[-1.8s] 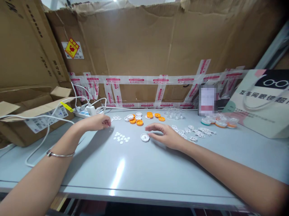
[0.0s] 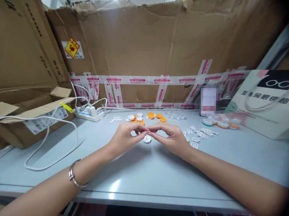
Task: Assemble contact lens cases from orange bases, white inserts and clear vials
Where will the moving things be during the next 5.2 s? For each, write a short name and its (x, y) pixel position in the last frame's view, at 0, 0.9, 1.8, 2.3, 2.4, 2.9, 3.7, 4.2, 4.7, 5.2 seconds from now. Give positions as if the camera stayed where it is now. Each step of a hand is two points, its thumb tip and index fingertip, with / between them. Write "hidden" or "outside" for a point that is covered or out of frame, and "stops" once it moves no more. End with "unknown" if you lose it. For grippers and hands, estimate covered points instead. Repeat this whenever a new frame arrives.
orange round cap: (141, 122) (141, 122) (141, 122) (141, 122) (141, 122) (141, 122) (148, 130) (145, 133) (147, 136) (148, 138)
small white gear: (148, 131) (149, 137) hidden hidden hidden hidden hidden hidden hidden hidden
left hand: (148, 133)/(149, 134) (149, 145)/(148, 138) (150, 146)/(148, 138) (150, 146)/(148, 138) (150, 145)/(148, 138) (137, 125)/(143, 123) (146, 129)/(147, 129) (147, 132)/(147, 134) (149, 135)/(150, 138) (149, 136)/(149, 137)
right hand: (151, 134)/(147, 131) (152, 138)/(149, 142) (152, 140)/(149, 143) (154, 139)/(149, 142) (154, 137)/(149, 141) (156, 128)/(150, 129) (154, 136)/(150, 129) (147, 150)/(150, 137) (147, 145)/(149, 139) (147, 147)/(150, 140)

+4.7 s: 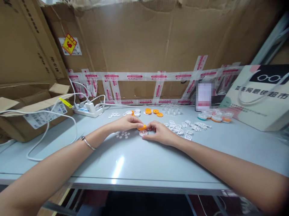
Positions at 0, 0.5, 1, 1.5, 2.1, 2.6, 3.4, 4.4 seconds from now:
white round case base: (144, 133) (143, 134) (143, 135) (144, 135) (144, 135) (143, 135) (143, 134) (145, 122)
orange round cap: (142, 128) (143, 130) (144, 132) (144, 131) (144, 132) (143, 132) (142, 131) (144, 119)
left hand: (144, 126)/(146, 130) (145, 128)/(145, 129) (146, 133)/(145, 131) (147, 138)/(145, 131) (143, 136)/(144, 132) (142, 136)/(147, 133) (143, 138)/(143, 133) (145, 124)/(146, 119)
right hand: (142, 137)/(145, 132) (143, 138)/(146, 132) (143, 137)/(146, 133) (145, 138)/(145, 133) (146, 138)/(145, 133) (145, 138)/(144, 133) (145, 138)/(144, 133) (150, 118)/(146, 117)

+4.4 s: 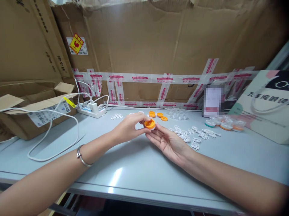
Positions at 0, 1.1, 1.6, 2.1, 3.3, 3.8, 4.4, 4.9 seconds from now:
white round case base: (150, 127) (155, 133) (153, 134) (151, 136) (151, 131) (150, 131) (149, 130) (148, 130)
orange round cap: (149, 124) (154, 129) (153, 128) (151, 130) (151, 124) (151, 124) (149, 124) (148, 124)
left hand: (151, 130)/(152, 124) (154, 133)/(161, 128) (152, 134)/(161, 123) (146, 134)/(160, 125) (149, 123)/(155, 124) (149, 123)/(154, 123) (146, 125)/(154, 121) (145, 124)/(154, 120)
right hand: (156, 124)/(151, 122) (161, 130)/(157, 128) (160, 131)/(157, 128) (157, 133)/(156, 130) (158, 129)/(152, 126) (157, 128)/(152, 126) stops

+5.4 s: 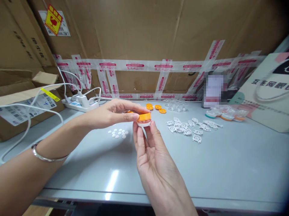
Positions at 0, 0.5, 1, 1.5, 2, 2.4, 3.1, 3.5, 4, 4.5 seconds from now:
left hand: (140, 118)/(151, 111) (138, 118)/(151, 112) (141, 120)/(150, 111) (141, 116)/(149, 112) (142, 115)/(149, 113) (143, 115)/(150, 111) (144, 115)/(151, 111) (144, 118)/(152, 113) (141, 123)/(151, 113) (141, 127)/(146, 118)

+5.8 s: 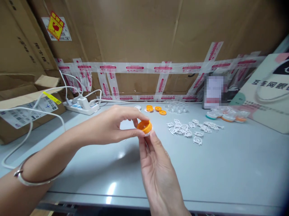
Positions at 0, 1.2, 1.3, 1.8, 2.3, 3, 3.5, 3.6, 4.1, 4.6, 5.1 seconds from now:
white round case base: (146, 132) (148, 131) (148, 131) (147, 132) (147, 133) (147, 131) (148, 132) (148, 131) (157, 133) (171, 145) (173, 147)
orange round cap: (144, 127) (145, 127) (145, 126) (145, 127) (145, 128) (145, 127) (145, 127) (146, 125) (145, 118) (148, 136) (149, 136)
left hand: (145, 136)/(151, 126) (148, 135)/(152, 124) (147, 133)/(151, 124) (147, 135)/(152, 124) (146, 135)/(153, 125) (148, 133)/(153, 123) (147, 135)/(156, 123) (149, 132)/(153, 122) (144, 116)/(152, 117) (149, 142)/(152, 132) (152, 132)/(154, 129)
right hand: (155, 131)/(151, 122) (156, 131)/(153, 122) (156, 131)/(153, 122) (155, 131)/(152, 122) (155, 132)/(151, 123) (155, 129)/(151, 122) (156, 129)/(153, 122) (156, 129)/(153, 123) (164, 133)/(158, 130) (178, 142)/(167, 140) (179, 144)/(172, 142)

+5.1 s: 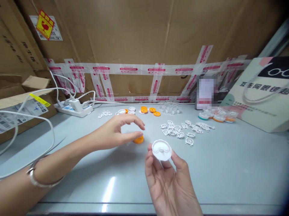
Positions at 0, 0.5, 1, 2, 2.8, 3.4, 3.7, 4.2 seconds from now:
white round case base: (162, 150) (155, 149) (155, 149) (155, 148) (156, 146) (150, 141) (144, 137) (144, 134)
orange round cap: (139, 139) (139, 139) (139, 139) (139, 139) (139, 139) (138, 129) (135, 126) (139, 124)
left hand: (141, 135)/(144, 132) (149, 146)/(154, 149) (147, 148)/(151, 151) (151, 149)/(152, 149) (136, 142)/(143, 129) (134, 128)/(143, 125) (132, 128)/(146, 116) (137, 123)/(132, 125)
right hand: (167, 146)/(161, 145) (162, 148)/(157, 142) (160, 146)/(156, 141) (161, 147)/(156, 141) (163, 146)/(158, 141) (157, 141)/(153, 136) (151, 136)/(147, 131) (151, 134)/(147, 128)

